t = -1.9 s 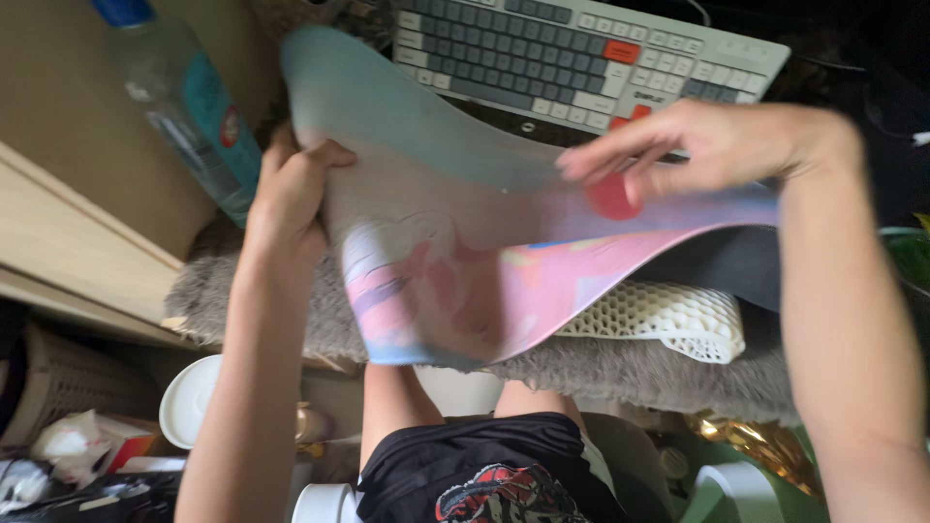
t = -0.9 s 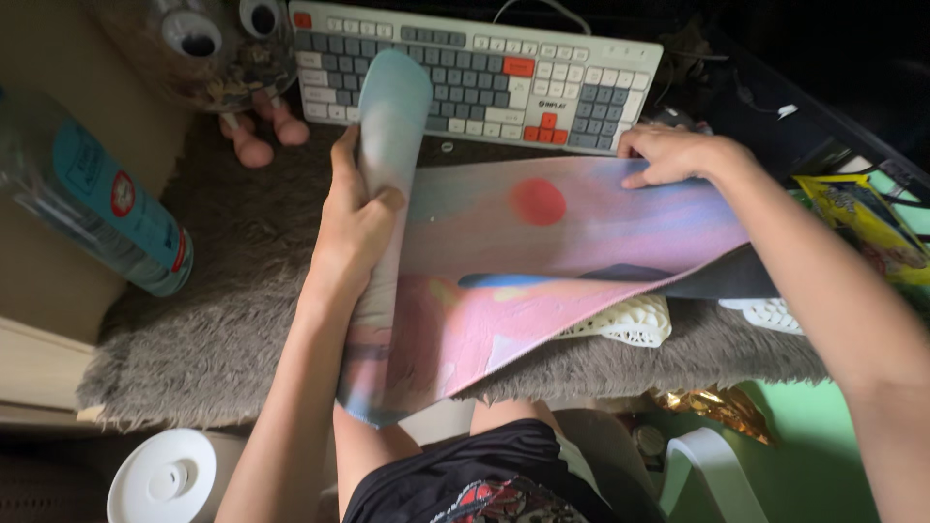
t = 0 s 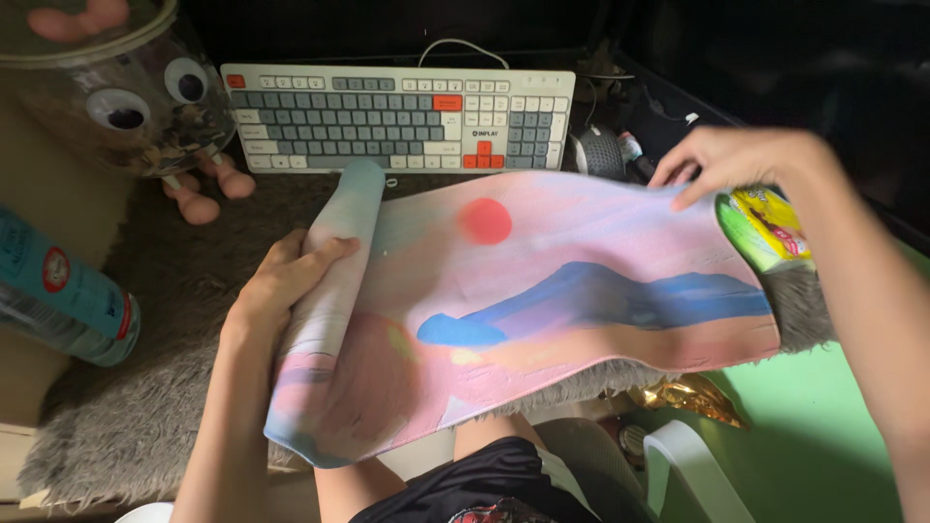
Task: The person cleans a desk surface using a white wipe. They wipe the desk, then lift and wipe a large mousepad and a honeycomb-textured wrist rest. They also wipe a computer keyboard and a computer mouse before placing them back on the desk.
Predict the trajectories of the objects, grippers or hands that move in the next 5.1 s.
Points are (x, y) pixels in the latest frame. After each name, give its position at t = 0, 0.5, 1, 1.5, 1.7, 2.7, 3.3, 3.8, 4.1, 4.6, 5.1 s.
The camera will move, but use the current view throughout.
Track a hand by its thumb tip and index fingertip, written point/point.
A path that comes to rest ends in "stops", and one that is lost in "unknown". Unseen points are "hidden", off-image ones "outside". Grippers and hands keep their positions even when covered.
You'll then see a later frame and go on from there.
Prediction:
pink and blue desk mousepad: (472, 298) (476, 302) (517, 331) (501, 495) (439, 476) (507, 387) (487, 366) (502, 383) (489, 368) (488, 264) (496, 330)
left hand: (349, 242)/(318, 235) (337, 225)/(329, 204) (429, 298)/(364, 241) outside/(202, 453) outside/(185, 458) (301, 347)/(285, 287) (321, 360)/(326, 303) (325, 371)/(319, 321) (250, 371)/(237, 330) (277, 229)/(296, 228) (337, 291)/(312, 274)
right hand: (674, 212)/(653, 189) (674, 193)/(665, 182) (731, 287)/(713, 251) outside (911, 388)/(886, 330) (640, 282)/(640, 265) (639, 324)/(644, 273) (750, 275)/(724, 197) (733, 247)/(722, 192) (685, 135)/(678, 124) (654, 223)/(667, 210)

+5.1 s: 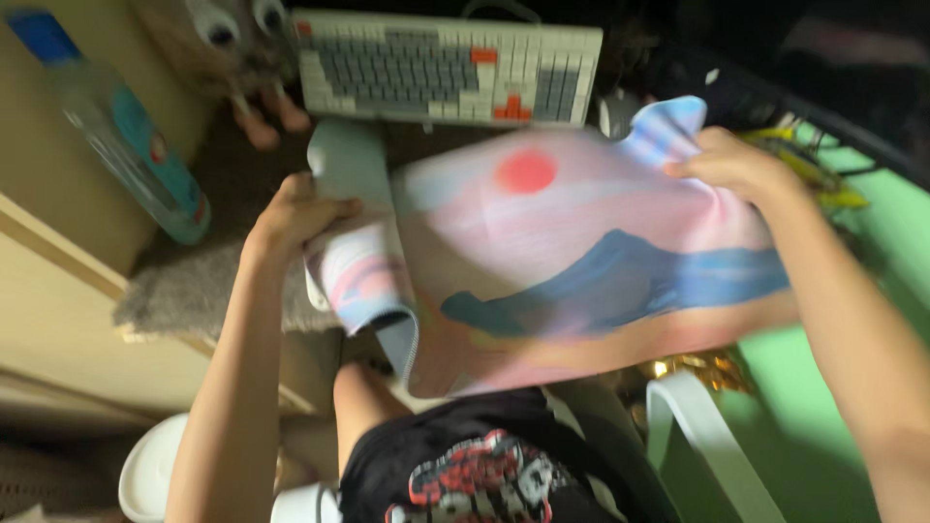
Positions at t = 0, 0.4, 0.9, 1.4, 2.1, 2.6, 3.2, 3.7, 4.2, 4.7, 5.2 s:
pink and blue desk mousepad: (501, 261) (488, 218) (499, 222) (511, 215) (478, 188) (489, 198) (509, 216) (502, 197) (498, 218) (460, 231) (475, 220)
left hand: (357, 203)/(336, 191) (299, 101)/(310, 99) (376, 163)/(326, 149) (386, 146)/(342, 112) (338, 179)/(326, 140) (390, 269)/(383, 238) (365, 248)/(350, 244) (354, 228)/(342, 223) (372, 276)/(366, 258) (362, 278)/(359, 257) (367, 240)/(372, 232)
right hand: (666, 173)/(681, 164) (682, 119)/(695, 116) (600, 171)/(610, 129) (503, 314)/(456, 251) (641, 181)/(629, 166) (600, 166)/(598, 141) (634, 222)/(641, 211) (635, 186)/(638, 168) (632, 218)/(608, 203) (575, 237)/(556, 209) (557, 241)/(546, 215)

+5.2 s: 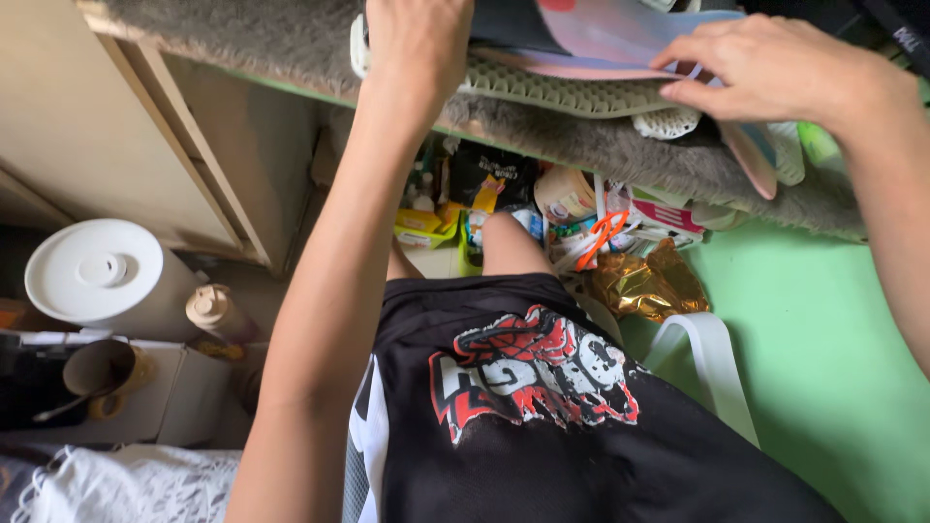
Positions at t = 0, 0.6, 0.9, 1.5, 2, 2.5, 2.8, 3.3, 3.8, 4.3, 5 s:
pink and blue desk mousepad: (581, 36) (624, 30) (601, 32) (579, 23) (644, 29) outside outside outside outside outside outside
long white honeycomb wrist rest: (538, 90) (538, 90) (538, 90) (538, 90) (538, 90) (538, 90) (538, 90) (538, 90) (538, 90) (538, 90) (633, 113)
left hand: (435, 26)/(445, 15) (436, 48)/(436, 17) (438, 61)/(422, 21) (451, 42)/(456, 4) (490, 63)/(453, 27) outside (575, 36)/outside (651, 66)/(692, 51) (581, 119)/(620, 28) outside outside
right hand: (671, 92)/(662, 63) (692, 106)/(692, 78) (691, 114)/(688, 82) (688, 101)/(686, 63) (714, 113)/(711, 75) (805, 29)/(827, 1) (690, 131)/(767, 53) (692, 155)/(715, 124) (771, 175)/(758, 121) (795, 44)/(817, 57) (679, 140)/(684, 102)

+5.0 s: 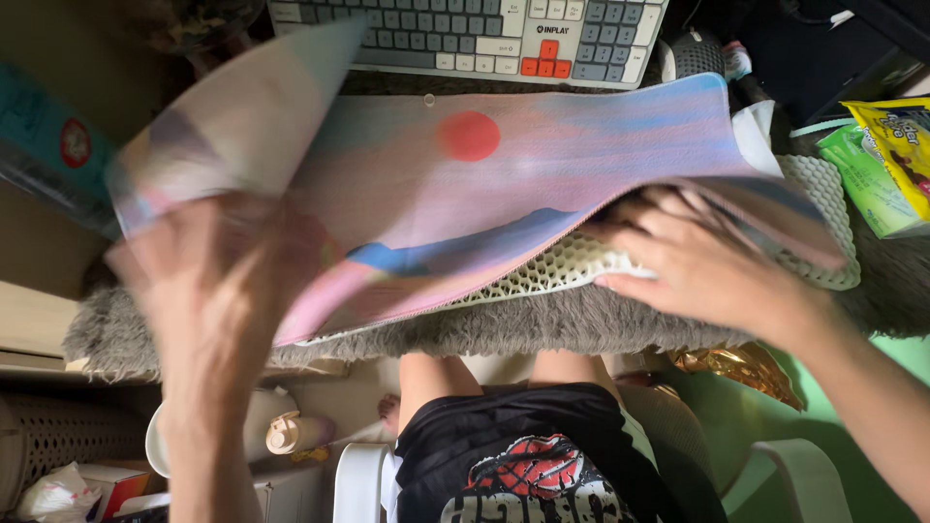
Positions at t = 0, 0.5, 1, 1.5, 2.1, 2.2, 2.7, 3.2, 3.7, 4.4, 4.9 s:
pink and blue desk mousepad: (443, 203) (454, 207) (478, 251) (478, 251) (478, 251) (473, 243) (414, 253) (386, 254) (383, 238) (406, 224) (435, 217)
long white honeycomb wrist rest: (545, 273) (610, 196) (704, 71) (615, 199) (580, 180) stops
clear bottle with teal label and blue cap: (51, 153) (51, 153) (51, 153) (51, 153) (51, 153) (51, 153) (51, 153) (51, 153) (51, 153) (51, 153) (14, 146)
left hand: (306, 251)/(281, 231) (440, 274)/(441, 215) (661, 257)/(649, 173) (502, 219)/(473, 204) (417, 294)/(403, 212) (406, 337)/(401, 245) (357, 322)/(362, 276) (101, 267)/(84, 236) (122, 280)/(77, 263) (175, 314)/(76, 296) (44, 205)/outside
right hand: (606, 284)/(604, 235) (764, 110)/(752, 78) outside (744, 144)/(724, 90) (541, 324)/(533, 236) (508, 398)/(467, 314) (504, 366)/(440, 269) (574, 363)/(542, 278) (673, 341)/(625, 286) (872, 275)/(779, 223) (583, 217)/(556, 180)

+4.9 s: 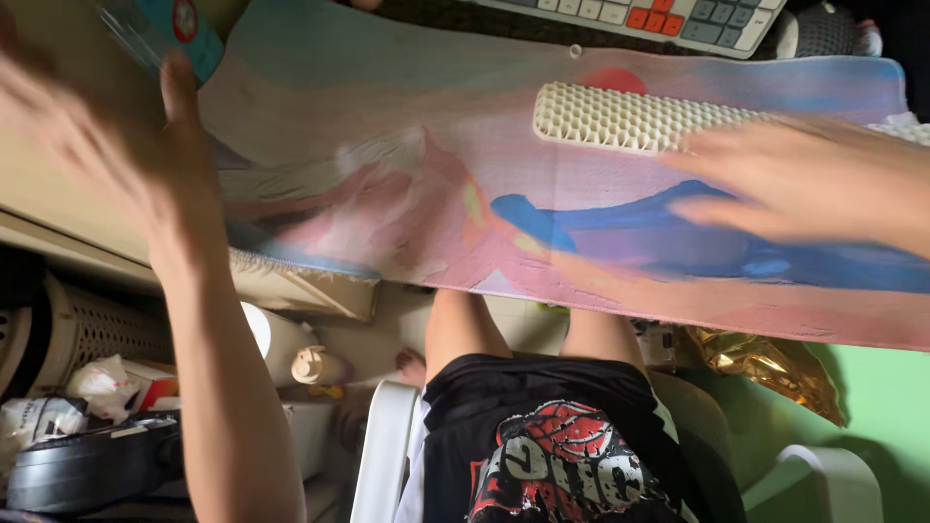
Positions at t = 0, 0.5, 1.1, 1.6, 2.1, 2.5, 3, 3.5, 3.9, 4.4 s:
pink and blue desk mousepad: (530, 182) (545, 197) (552, 203) (544, 201) (558, 204) (539, 201) stops
long white honeycomb wrist rest: (697, 123) (697, 123) (697, 123) (697, 123) (697, 123) (721, 146) (712, 157) outside (854, 111) (460, 251)
clear bottle with teal label and blue cap: (160, 32) outside outside outside outside hidden hidden hidden (302, 91) (302, 91)
left hand: (182, 93)/outside outside outside (196, 0)/outside (227, 22)/outside unknown
right hand: (693, 209)/(668, 166) (262, 198)/(242, 148) (381, 48)/(382, 23) (367, 32)/(371, 22) (391, 67)/(376, 20) (792, 127)/(791, 100) outside (929, 204)/outside outside (691, 321)/(675, 218)

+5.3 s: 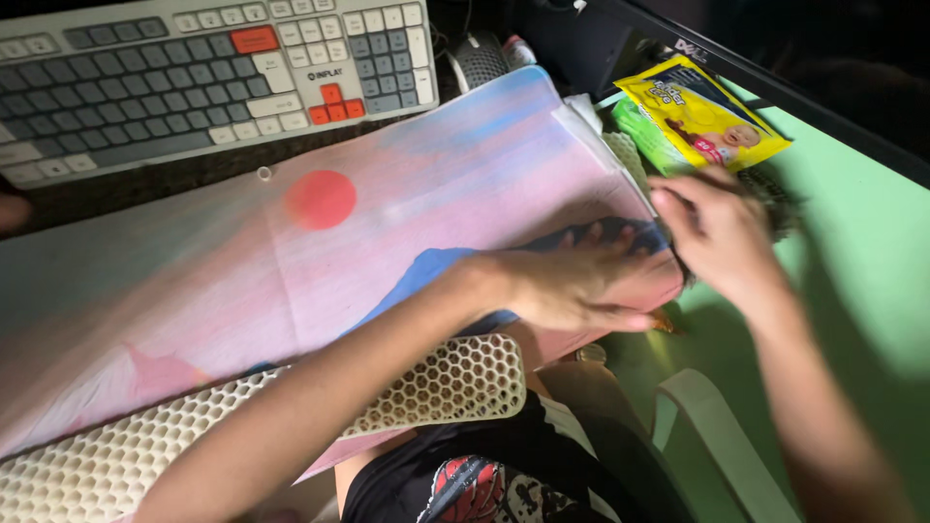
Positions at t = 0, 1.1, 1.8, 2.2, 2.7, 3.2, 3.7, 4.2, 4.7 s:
pink and blue desk mousepad: (298, 298) (304, 277) (301, 280) (296, 284) (284, 288) (282, 289) (297, 289) (302, 289) (310, 283)
small white honeycomb wrist rest: (628, 163) (623, 160) (633, 173) (646, 210) (646, 210) (646, 210) (646, 210) (646, 165) (707, 183)
white wipe: (589, 131) (565, 136) (552, 122) (505, 115) (491, 135) (492, 143) (493, 153) (478, 156) (478, 156)
left hand: (631, 315)/(648, 265) (521, 197)/(531, 115) (546, 207)/(562, 188) (483, 190)/(480, 165) (502, 189)/(454, 126) (561, 194)/(518, 119) (515, 158)/(501, 124) (608, 238)/(690, 202) (602, 225)/(633, 206)
right hand: (664, 198)/(659, 184) (599, 214)/(628, 149) (603, 220)/(626, 154) (555, 159)/(554, 117) (547, 131)/(501, 88) unknown

